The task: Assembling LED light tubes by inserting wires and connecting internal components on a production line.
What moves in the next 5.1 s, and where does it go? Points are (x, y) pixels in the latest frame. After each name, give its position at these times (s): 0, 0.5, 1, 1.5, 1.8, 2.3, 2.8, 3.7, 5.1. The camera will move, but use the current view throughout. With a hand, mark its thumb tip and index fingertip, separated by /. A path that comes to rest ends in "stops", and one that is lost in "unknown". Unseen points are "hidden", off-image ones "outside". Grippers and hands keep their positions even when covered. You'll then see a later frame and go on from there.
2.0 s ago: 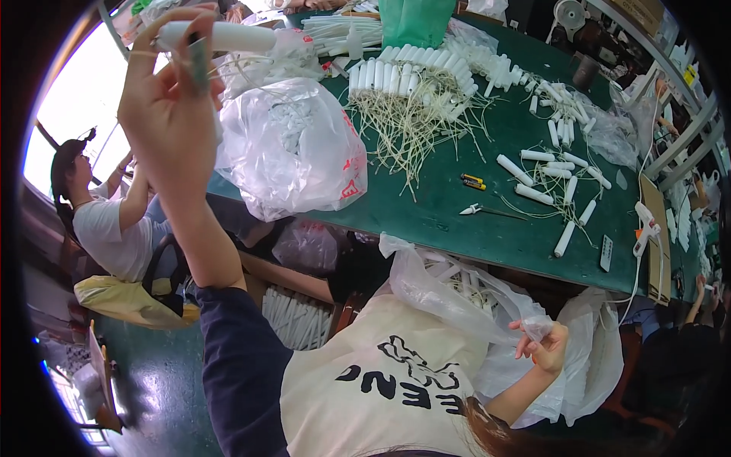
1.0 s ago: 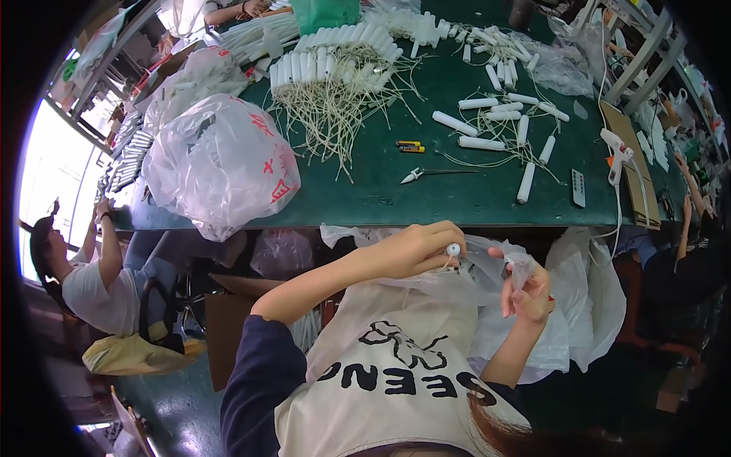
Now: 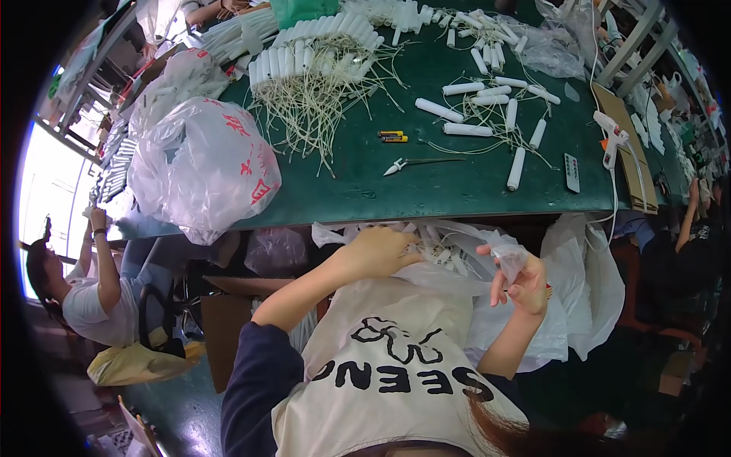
translucent plastic bag of parts: (440, 258) (419, 254) (408, 264) (324, 247) (259, 220) (250, 228) (283, 232) (322, 240) hidden
left hand: (417, 260)/(412, 240) (318, 271)/(320, 257) (409, 275)/(428, 253) (330, 236)/(333, 243) (266, 234)/(261, 250) (243, 240)/(241, 255) (309, 258)/(315, 253) (313, 226)/(316, 216) (304, 255)/(307, 249)
right hand: (513, 292)/(495, 254) (502, 290)/(493, 265) (423, 308)/(431, 287) (498, 254)/(504, 249) (496, 254)/(498, 252) (488, 246)/(488, 244) (485, 249)/(486, 247) (488, 249)/(490, 249) (482, 255)/(484, 253)

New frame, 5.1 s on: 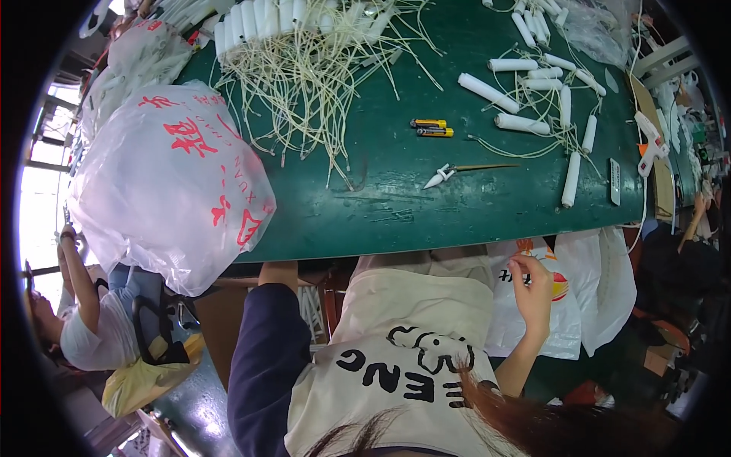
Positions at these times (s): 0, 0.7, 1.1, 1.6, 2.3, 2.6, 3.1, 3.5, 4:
white LED tube with wire: (571, 179) (571, 179) (571, 179) (571, 179) (571, 179) (568, 183) (689, 340) (587, 253) (539, 242)
left hand: (299, 238)/(302, 231) (330, 242)/(328, 235) (349, 246)/(342, 244) (393, 284)/(385, 279) outside outside (426, 127)/(447, 85) (421, 130)/(424, 107) (425, 138)/(416, 123)
right hand: (515, 264)/(516, 260) (513, 270)/(514, 267) (512, 272)/(512, 268) (515, 266)/(514, 262) (583, 210)/(577, 186) (576, 197)/(572, 179) (682, 368)/(700, 326) (579, 262)/(585, 235) (533, 249)/(541, 223)

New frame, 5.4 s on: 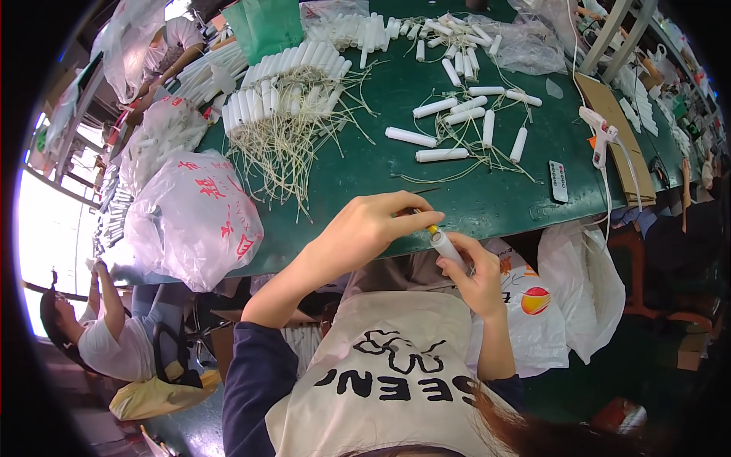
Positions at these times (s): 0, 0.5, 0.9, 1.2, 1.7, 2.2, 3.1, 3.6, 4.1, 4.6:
white LED tube with wire: (448, 251) (450, 249) (452, 248) (448, 254) (443, 267) (424, 272) (419, 274) (422, 274) (450, 258) (481, 230)
pair of yellow and black batteries: (428, 225) (441, 235) hidden hidden hidden hidden hidden hidden hidden hidden
thin stick tool with white tip: (425, 192) (425, 192) (422, 189) (434, 238) (423, 263) (408, 269) (403, 275) (410, 273) (438, 252) (412, 197)
small remote control: (557, 181) (557, 181) (557, 181) (557, 181) (557, 181) (556, 179) (515, 281) (484, 272) (482, 269) (513, 255)
left hand: (407, 231)/(434, 211) (406, 191)/(418, 172) (409, 198)/(409, 192) (434, 242)/(436, 234) (430, 261)/(445, 266) (412, 274)/(422, 276) (409, 275)/(418, 278) (415, 276)/(423, 279) (431, 253)/(447, 250) (406, 195)/(408, 186)
right hand: (438, 263)/(445, 238) (443, 258)/(446, 237) (444, 257)/(449, 234) (435, 266)/(449, 240) (480, 248)/(490, 226) (549, 177)/(570, 178) (518, 269)/(511, 284) (471, 276)/(473, 268) (457, 275)/(461, 258) (500, 242)/(509, 228)

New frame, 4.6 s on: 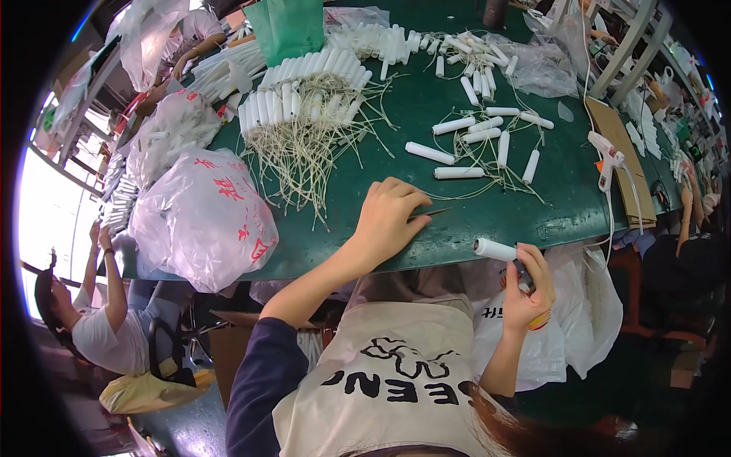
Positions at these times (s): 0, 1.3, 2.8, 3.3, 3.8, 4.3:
white LED tube with wire: (496, 250) (490, 234) (316, 88) (307, 84) (308, 95) (308, 95)
thin stick tool with white tip: (427, 214) (408, 218) stops
white LED tube with wire: (429, 153) (429, 153) (429, 153) (429, 153) (427, 159) (433, 117)
left hand: (424, 212)/(426, 203) (469, 232)/(470, 232) (316, 99)/(295, 93) (325, 90)/(312, 90) (406, 160)/(404, 150) (411, 127)/(402, 132)
right hand: (512, 262)/(521, 250) (501, 251)/(515, 239) (502, 262)/(512, 260) (504, 263)/(514, 261) (514, 265)/(517, 260) (514, 262)/(518, 254)

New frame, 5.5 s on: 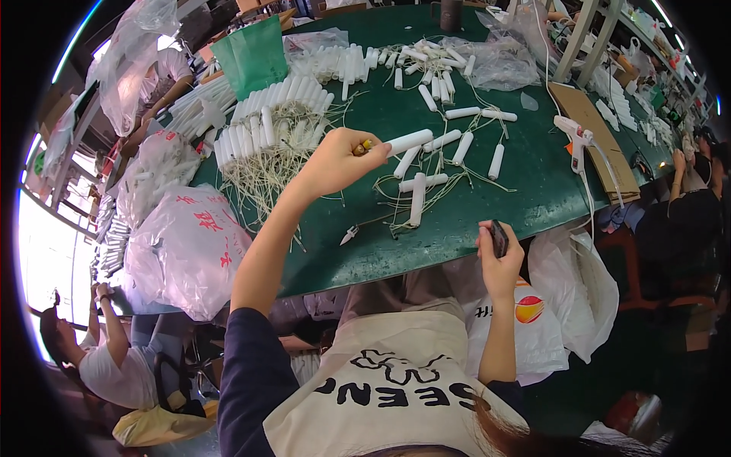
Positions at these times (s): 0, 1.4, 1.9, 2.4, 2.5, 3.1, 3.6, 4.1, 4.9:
pair of yellow and black batteries: (363, 146) (411, 192) (393, 185) (406, 194) (415, 203) (419, 210) (409, 192) (416, 222) (408, 224)
small remote control: (498, 238) (466, 224) (479, 222) (483, 221) (483, 222) (492, 219) (490, 227) (462, 237) (474, 237)
white LED tube with wire: (408, 142) (398, 168) stops
white LED tube with wire: (418, 200) (443, 210) (445, 211) (446, 213) (448, 216) (451, 216) (449, 221) (437, 216) (438, 218)
left hand: (386, 149)/(379, 161) (437, 202)/(435, 195) (420, 191)/(418, 192) (433, 199)/(431, 202) (440, 207)/(437, 209) (435, 216)/(427, 215) (431, 201)/(427, 201) (430, 229)/(428, 221) (422, 231)/(420, 225)
right hand: (482, 230)/(482, 226) (453, 214)/(459, 209) (468, 210)/(472, 208) (465, 209)/(467, 213) (465, 209)/(466, 213) (470, 209)/(469, 212) (470, 219)/(470, 222) (446, 242)/(454, 232) (450, 242)/(459, 228)

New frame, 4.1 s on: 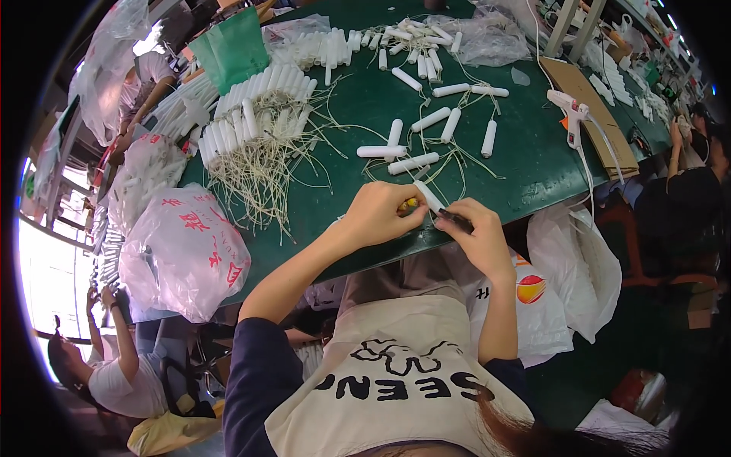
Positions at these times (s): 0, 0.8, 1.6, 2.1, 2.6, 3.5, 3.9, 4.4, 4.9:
pair of yellow and black batteries: (408, 206) (400, 208) (399, 220) (389, 231) (382, 222) (370, 205) (309, 154) (362, 151) (400, 180)
small remote control: (457, 219) (469, 218) (479, 216) (465, 223) (467, 221) (516, 225) (529, 206) (523, 181) (532, 157)
white LED tube with wire: (380, 151) (380, 151) (380, 151) (380, 151) (380, 151) (380, 151) (408, 164) stops
white LED tube with wire: (429, 198) (431, 200) (431, 203) (428, 207) (424, 206) (450, 206) (463, 204) (469, 200) (469, 201)
left hand: (423, 212)/(420, 203) (415, 215)/(412, 208) (413, 225)/(412, 218) (397, 234)/(395, 231) (401, 241)/(397, 239) (386, 204)/(381, 206) (329, 152)/(324, 155) (382, 143)/(375, 135) (411, 187)/(417, 173)
right hand: (441, 225)/(449, 214) (444, 225)/(453, 209) (458, 212)/(463, 208) (438, 225)/(442, 222) (442, 213)/(443, 215) (491, 210)/(495, 209) (515, 185)/(518, 185) (508, 169)/(508, 170) (523, 156)/(537, 150)

